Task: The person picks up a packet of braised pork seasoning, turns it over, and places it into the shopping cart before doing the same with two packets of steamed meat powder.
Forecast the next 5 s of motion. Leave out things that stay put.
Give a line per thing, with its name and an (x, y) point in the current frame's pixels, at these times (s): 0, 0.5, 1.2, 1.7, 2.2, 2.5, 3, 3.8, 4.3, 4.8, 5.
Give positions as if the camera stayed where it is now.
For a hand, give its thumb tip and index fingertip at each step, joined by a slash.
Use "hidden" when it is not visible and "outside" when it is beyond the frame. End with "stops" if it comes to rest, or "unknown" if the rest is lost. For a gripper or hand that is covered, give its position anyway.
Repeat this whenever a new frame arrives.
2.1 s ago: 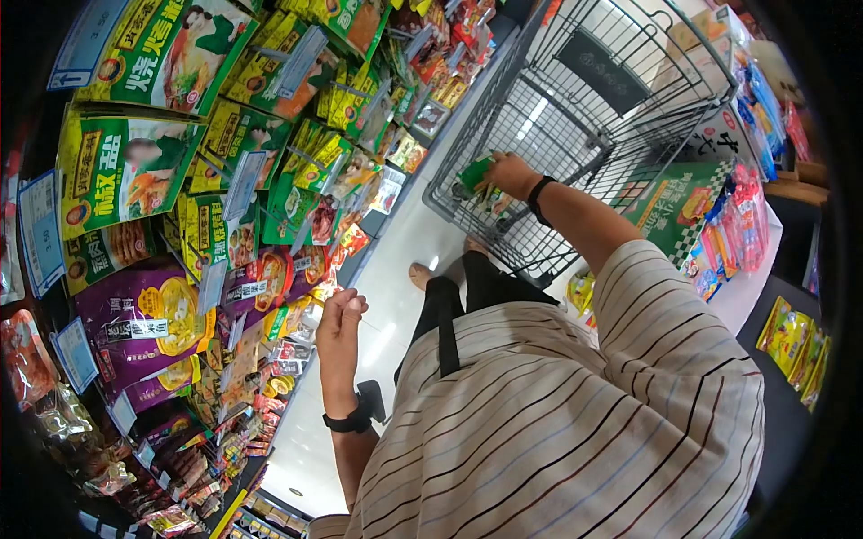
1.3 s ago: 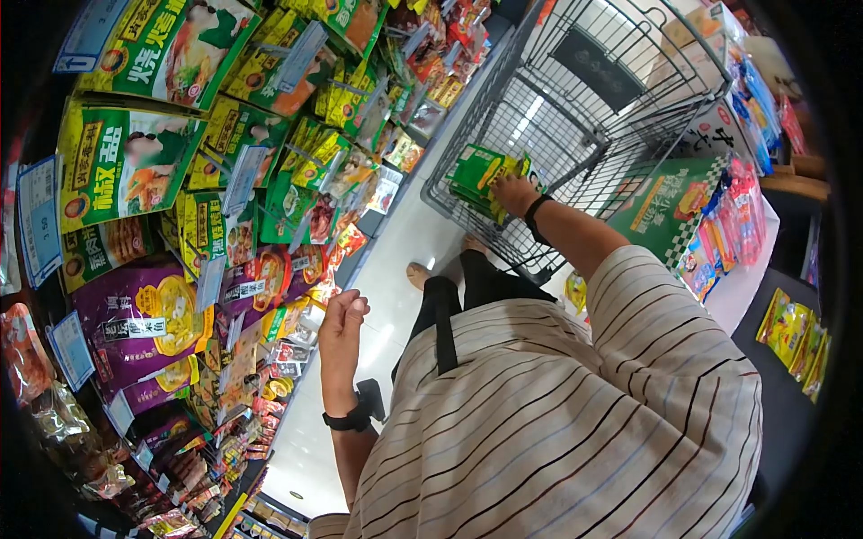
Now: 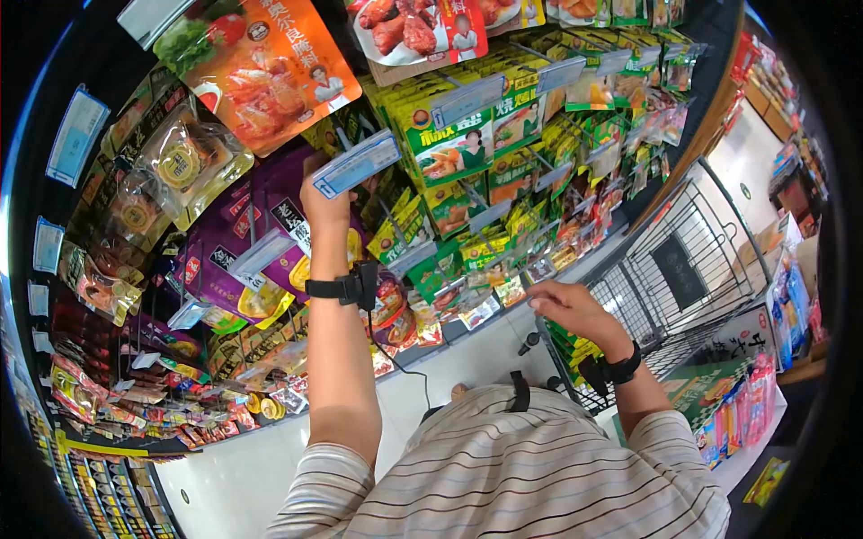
steamed meat rice powder packet: (344, 139) (358, 152) (409, 236) (471, 271) (473, 280) (476, 280) (482, 280) (485, 263) (473, 268) (540, 275) (572, 291)
left hand: (340, 163)/(335, 156) (337, 161)/(331, 157) (349, 215)/(363, 197) (339, 176)/(341, 176) (348, 163)/(351, 163) (349, 155)/(350, 159) (353, 161)/(342, 153) (461, 276)/(464, 253) (434, 282)/(441, 270) (512, 296)/(516, 285) (543, 301)/(546, 294)
right hand: (536, 305)/(532, 296) (502, 312)/(495, 301) (453, 247)/(446, 223) (499, 272)/(487, 263) (500, 281)/(489, 273) unknown

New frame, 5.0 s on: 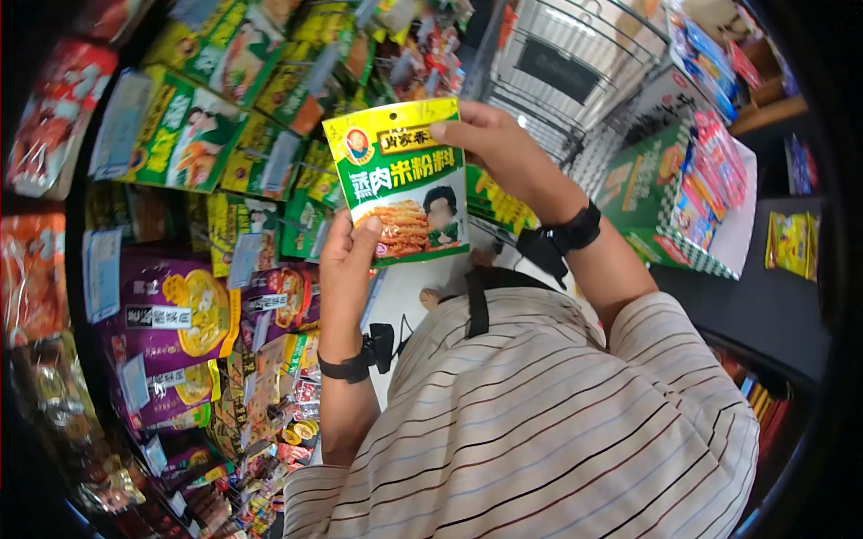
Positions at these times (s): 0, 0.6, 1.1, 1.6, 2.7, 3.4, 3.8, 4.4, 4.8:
steamed meat rice powder packet: (401, 182) (512, 136) (486, 152) (470, 164) (458, 185) hidden hidden hidden hidden
left hand: (375, 216)/(379, 203) (395, 240)/(392, 235) (397, 260)/(397, 259) (400, 259)/(400, 261) (150, 195)/(126, 201) (110, 179)/(110, 173) (100, 170)/(114, 149) (104, 168)/(123, 146) (101, 177)/(120, 149)
right hand: (436, 129)/(422, 126) (509, 131)/(511, 134) (489, 150)/(485, 144) (485, 153)/(480, 151) (441, 141)/(436, 148) (314, 156)/(305, 155) (262, 147)/(259, 139) (229, 131)/(225, 94) (221, 136)/(221, 95)

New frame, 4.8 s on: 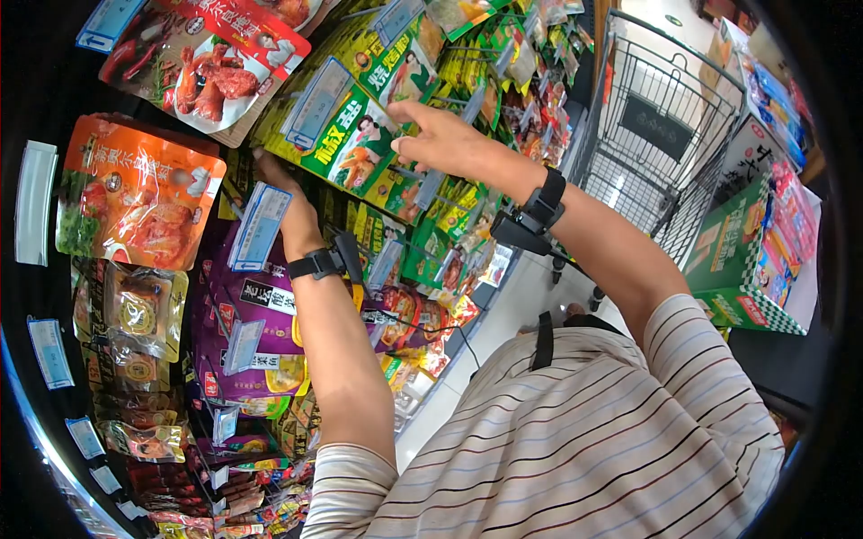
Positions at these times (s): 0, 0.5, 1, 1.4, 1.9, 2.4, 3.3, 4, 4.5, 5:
stack of pepper salt packets: (345, 137) (345, 137) (345, 137) (345, 137) (345, 137) (338, 153) (343, 154) (345, 158) (352, 161) (357, 161)
left hand: (255, 152)/(274, 136) (245, 151)/(263, 134) (248, 146)/(271, 126) (246, 145)/(272, 126) (233, 144)/(268, 111) (239, 136)/(278, 107) (282, 132)/(282, 126) (285, 136)/(288, 140) (292, 140)/(304, 137) (297, 141)/(302, 138)
right hand: (396, 145)/(392, 111) (390, 149)/(387, 117) (383, 148)/(380, 116) (376, 152)/(377, 119) (337, 165)/(358, 106) (331, 177)/(351, 112) (345, 163)/(363, 107) (373, 170)/(389, 140) (390, 176)/(402, 146) (402, 173)/(412, 136)

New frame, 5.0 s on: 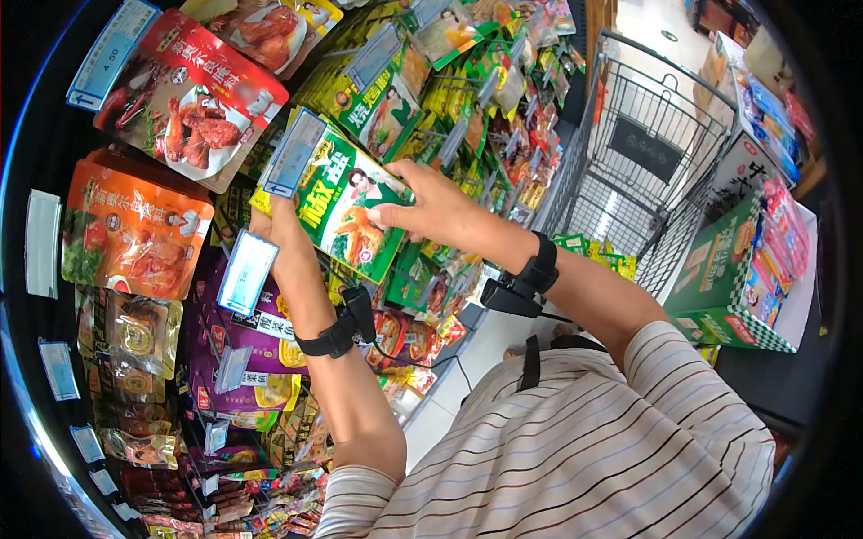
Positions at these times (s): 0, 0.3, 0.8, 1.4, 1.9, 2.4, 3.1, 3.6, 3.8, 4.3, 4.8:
stack of pepper salt packets: (337, 199) (338, 199) (344, 199) (341, 200) (341, 201) (338, 199) (363, 213) (437, 232) (490, 236) (596, 263) (620, 235)
left hand: (279, 184)/(285, 178) (280, 185)/(285, 178) (272, 185)/(283, 174) (274, 181)/(285, 168) (271, 177)/(286, 165) (292, 196)/(300, 189) (321, 213)/(320, 201) (369, 238)/(362, 218) (429, 233)/(419, 212) (592, 243)/(593, 230) (573, 225)/(567, 212)
right hand: (375, 216)/(389, 176) (378, 219)/(392, 177) (329, 151)/(334, 124) (331, 141)/(334, 117) (323, 131)/(328, 135) (324, 129)/(326, 134) (348, 148)/(357, 156) (414, 169)/(430, 162) (486, 176)/(486, 163) (623, 250)/(618, 230) (635, 224)/(636, 214)

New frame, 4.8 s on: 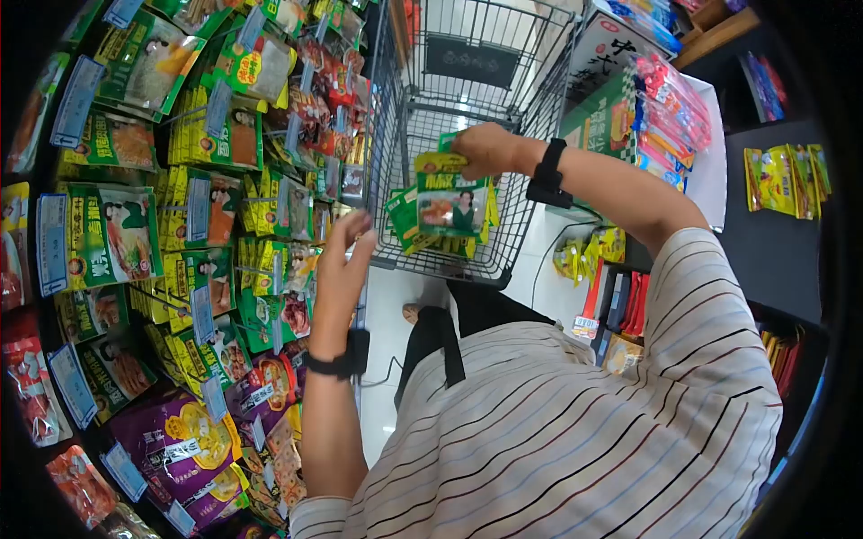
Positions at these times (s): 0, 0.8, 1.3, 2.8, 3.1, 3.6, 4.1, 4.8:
stack of pepper salt packets: (452, 193) (433, 142) (438, 146) (463, 147) stops
left hand: (370, 234)/(362, 214) (355, 335)/(356, 330) (369, 329)/(370, 325) (78, 322)/(83, 316) (91, 320)/(85, 322) (84, 323)/(80, 325) (84, 325)/(82, 327) (112, 390)/(110, 384)
right hand: (467, 175)/(465, 160) (448, 140)/(460, 139) (452, 155)/(465, 153) (358, 250)/(355, 247) (368, 250)/(365, 249) (361, 272)/(359, 266) (361, 282)/(360, 277) (359, 297)/(360, 295)

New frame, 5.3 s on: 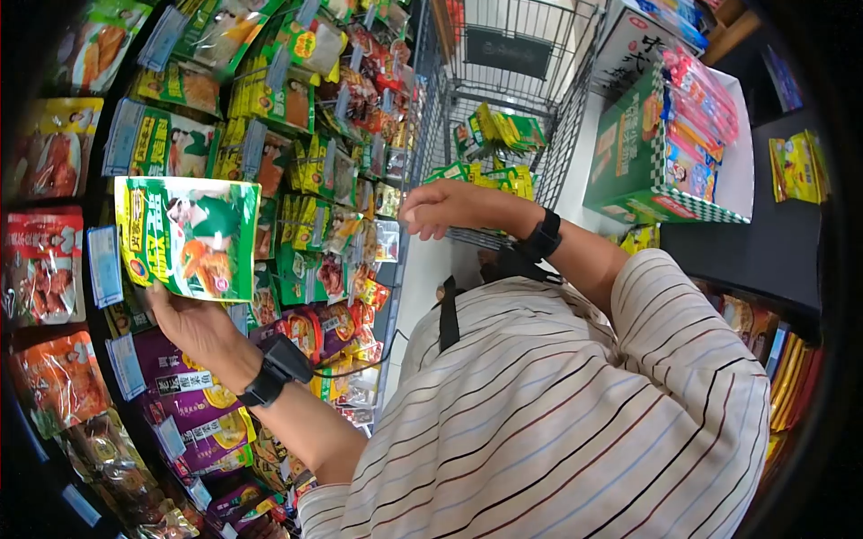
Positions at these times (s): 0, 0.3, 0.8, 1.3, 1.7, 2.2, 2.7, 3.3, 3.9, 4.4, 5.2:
steamed meat rice powder packet: (448, 177) (448, 177) (448, 177) (448, 177) (448, 177) (448, 177) (448, 190) (420, 188) (282, 305) (236, 335) (227, 306)
single pepper salt packet: (189, 239) (316, 210) (439, 183) (474, 116) (471, 126) (468, 132) (468, 132) hidden hidden hidden hidden
left hand: (153, 283)/(155, 269) (276, 230)/(277, 220) (385, 205)/(382, 191) (386, 260)/(389, 256) (388, 279)/(392, 276) (390, 273)/(395, 272) (390, 290)/(394, 286) (370, 290)/(343, 253) (267, 347)/(273, 331) (209, 386)/(212, 360) (219, 361)/(214, 338)
right hand: (411, 218)/(406, 223) (422, 187)/(410, 187) (466, 149)/(460, 152) (488, 109)/(488, 110) (477, 128)/(476, 125) (480, 184)/(487, 185) (464, 192)/(468, 201) (428, 159)/(425, 165) (233, 318)/(242, 306) (199, 350)/(197, 343) (220, 324)/(228, 320)

